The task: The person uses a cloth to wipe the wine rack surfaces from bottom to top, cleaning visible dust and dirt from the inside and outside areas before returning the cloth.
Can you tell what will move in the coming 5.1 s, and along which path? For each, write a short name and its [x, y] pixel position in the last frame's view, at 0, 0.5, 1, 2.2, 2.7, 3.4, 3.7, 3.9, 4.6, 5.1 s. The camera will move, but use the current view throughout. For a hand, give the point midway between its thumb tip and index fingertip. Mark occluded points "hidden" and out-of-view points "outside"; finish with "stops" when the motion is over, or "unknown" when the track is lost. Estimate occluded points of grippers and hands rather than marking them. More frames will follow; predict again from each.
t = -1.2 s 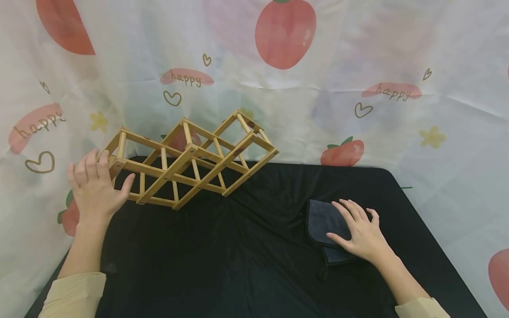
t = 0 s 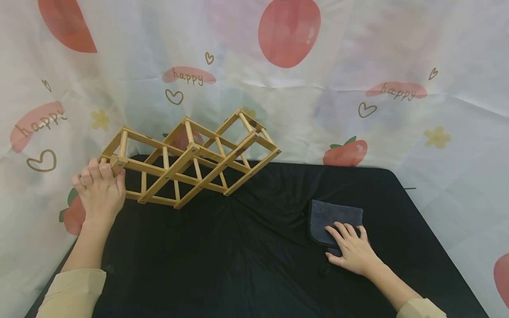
dark blue folded cloth: [339, 229] [339, 225] [338, 222] [294, 157] [270, 145] [257, 143] [253, 144] [252, 145] [250, 147] [249, 149]
right hand: [334, 239] [334, 236] [337, 231] [308, 163] [282, 152] [257, 150] [247, 153] [243, 154] [239, 158] [241, 160]

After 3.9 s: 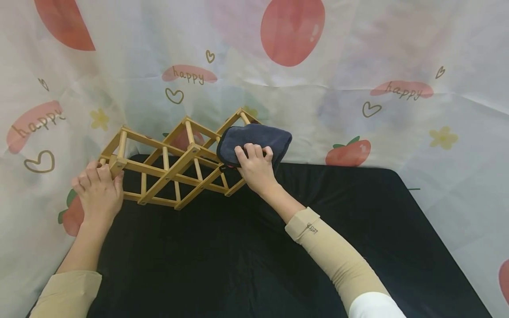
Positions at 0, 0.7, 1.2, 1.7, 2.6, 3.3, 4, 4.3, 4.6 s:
dark blue folded cloth: [254, 146] [252, 148] [250, 150] [243, 163] [262, 155] [261, 157] [248, 166] [263, 156] [270, 149]
right hand: [245, 155] [240, 159] [243, 161] [236, 172] [253, 165] [252, 165] [241, 175] [253, 165] [261, 158]

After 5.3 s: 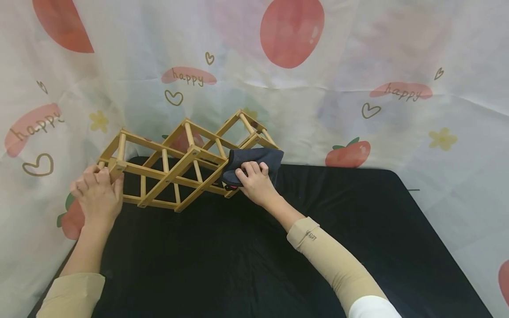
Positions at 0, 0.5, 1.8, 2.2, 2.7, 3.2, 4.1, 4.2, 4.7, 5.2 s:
dark blue folded cloth: [252, 167] [267, 156] hidden [313, 140] [298, 140] [278, 133] [273, 132] [273, 132] [284, 138] [278, 132]
right hand: [246, 176] [259, 167] unknown

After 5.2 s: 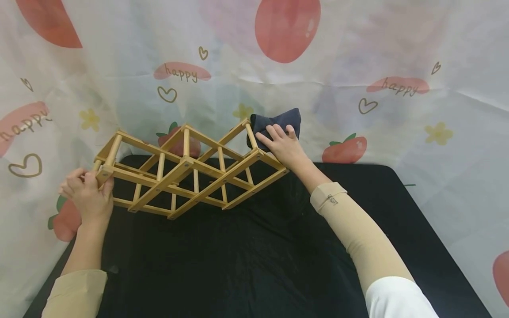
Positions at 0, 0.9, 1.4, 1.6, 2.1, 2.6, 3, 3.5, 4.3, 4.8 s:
dark blue folded cloth: [274, 129] [274, 127] [284, 135] [278, 130] [286, 136] [275, 127] [286, 134] [296, 129] [324, 144] [327, 154]
left hand: [113, 175] [114, 176] [113, 175] [114, 175] [114, 176] [114, 176] [113, 177] [115, 177] [144, 165] [200, 149]
right hand: [273, 136] [273, 135] [277, 141] [275, 136] [278, 139] [271, 133] [279, 140] [289, 133] [316, 147] [321, 158]

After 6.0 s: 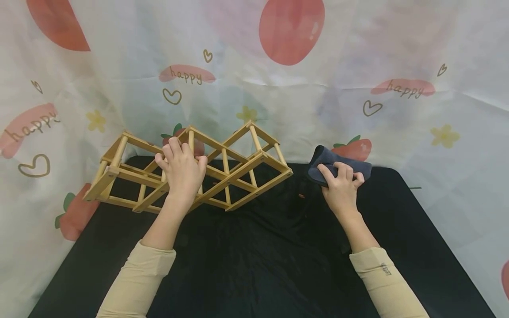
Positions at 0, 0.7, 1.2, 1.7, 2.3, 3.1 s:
wooden lattice wine rack: [192, 171] [218, 167] [228, 168] stops
dark blue folded cloth: [338, 167] [348, 167] [358, 168] [354, 168] [355, 169] [359, 174]
left hand: [203, 157] [211, 153] [219, 145] [218, 144] [255, 142] [285, 160]
right hand: [330, 171] [340, 169] [348, 169] [346, 171] [347, 171] [350, 174]

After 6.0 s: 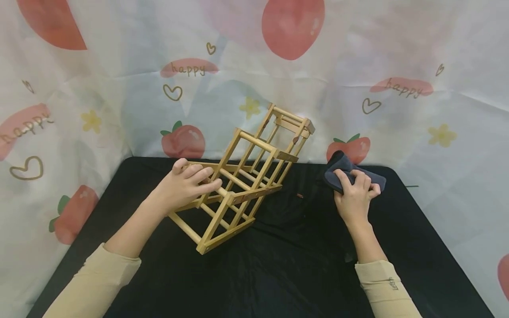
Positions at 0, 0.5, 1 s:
left hand: [225, 180] [237, 190] [232, 195]

